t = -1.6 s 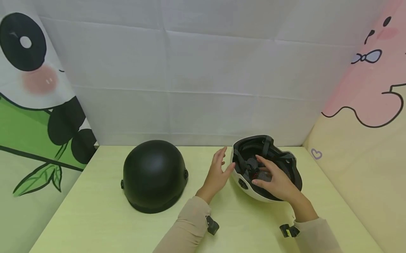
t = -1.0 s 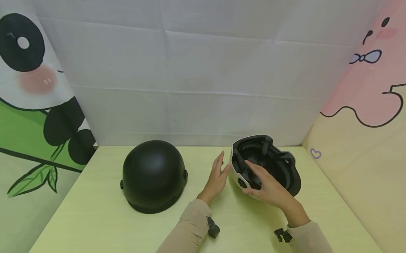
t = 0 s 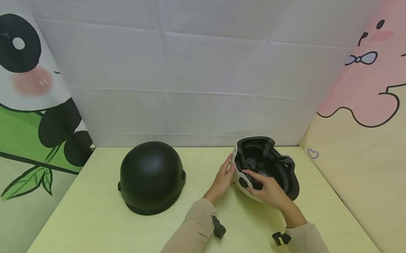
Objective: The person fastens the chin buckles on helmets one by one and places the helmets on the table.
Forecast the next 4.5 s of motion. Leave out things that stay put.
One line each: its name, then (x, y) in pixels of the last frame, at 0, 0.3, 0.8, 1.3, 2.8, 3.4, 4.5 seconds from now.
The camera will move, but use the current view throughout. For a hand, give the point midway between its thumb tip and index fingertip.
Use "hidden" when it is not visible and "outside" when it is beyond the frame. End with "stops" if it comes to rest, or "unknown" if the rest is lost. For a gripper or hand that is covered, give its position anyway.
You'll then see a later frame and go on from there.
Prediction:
white helmet: (265, 170) (264, 171) (261, 172) (255, 173) (249, 176) stops
left hand: (228, 158) (228, 157) (230, 153) (231, 149) (222, 153) (220, 168) unknown
right hand: (239, 180) (240, 178) (241, 175) (242, 173) (248, 170) (254, 167) (260, 163)

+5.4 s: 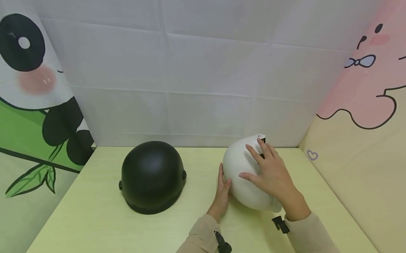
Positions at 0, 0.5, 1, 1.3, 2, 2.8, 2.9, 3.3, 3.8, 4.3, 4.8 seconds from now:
white helmet: (251, 174) (252, 174) (250, 171) (249, 175) (254, 177) (258, 177) (258, 177) (259, 179) stops
left hand: (219, 169) (221, 166) (222, 159) (225, 158) (235, 162) (240, 177) (242, 178) (247, 179) (252, 181) (254, 180) (245, 179)
right hand: (238, 160) (237, 165) (245, 161) (250, 161) (266, 162) (275, 163) (276, 163) (278, 166) (277, 169) stops

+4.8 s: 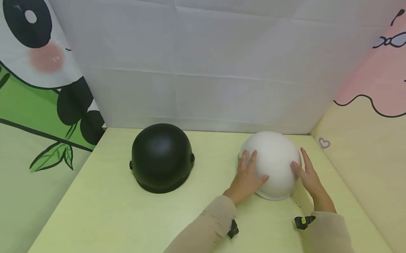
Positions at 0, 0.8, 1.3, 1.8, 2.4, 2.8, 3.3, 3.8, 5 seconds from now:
left hand: (256, 162) (236, 158) (222, 153) unknown
right hand: (291, 154) (283, 151) (269, 152) (256, 152) (242, 153) (233, 153) (219, 154) (207, 155) (187, 160)

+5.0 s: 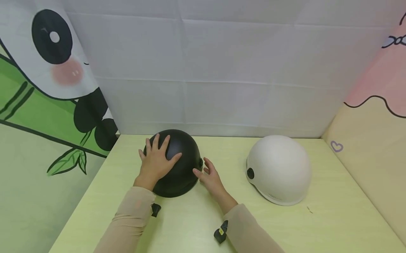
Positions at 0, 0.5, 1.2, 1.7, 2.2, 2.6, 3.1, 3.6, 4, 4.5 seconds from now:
black helmet: (173, 163) (175, 161) (176, 160) (178, 159) (179, 156) (182, 155) (184, 153) (184, 152) stops
right hand: (194, 163) (190, 160) (189, 159) (191, 155) (190, 150) (191, 146) (191, 142) (189, 140) unknown

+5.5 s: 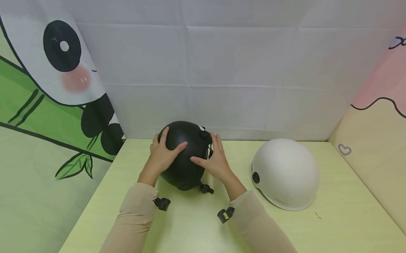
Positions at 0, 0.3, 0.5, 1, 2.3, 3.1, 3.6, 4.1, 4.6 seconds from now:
left hand: (171, 135) (167, 134) (167, 135) (162, 139) (161, 148) (165, 144) (174, 138) (176, 138) (169, 137)
right hand: (196, 144) (194, 145) (193, 145) (190, 142) (184, 148) (184, 148) (184, 148) (187, 151) (195, 150)

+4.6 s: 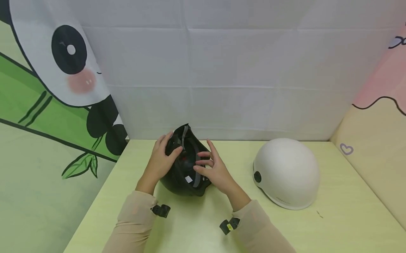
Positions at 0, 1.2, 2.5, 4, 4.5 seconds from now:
left hand: (171, 139) (150, 151) (163, 159) (166, 165) (163, 168)
right hand: (196, 152) (227, 155) (225, 171) (219, 179) (215, 185)

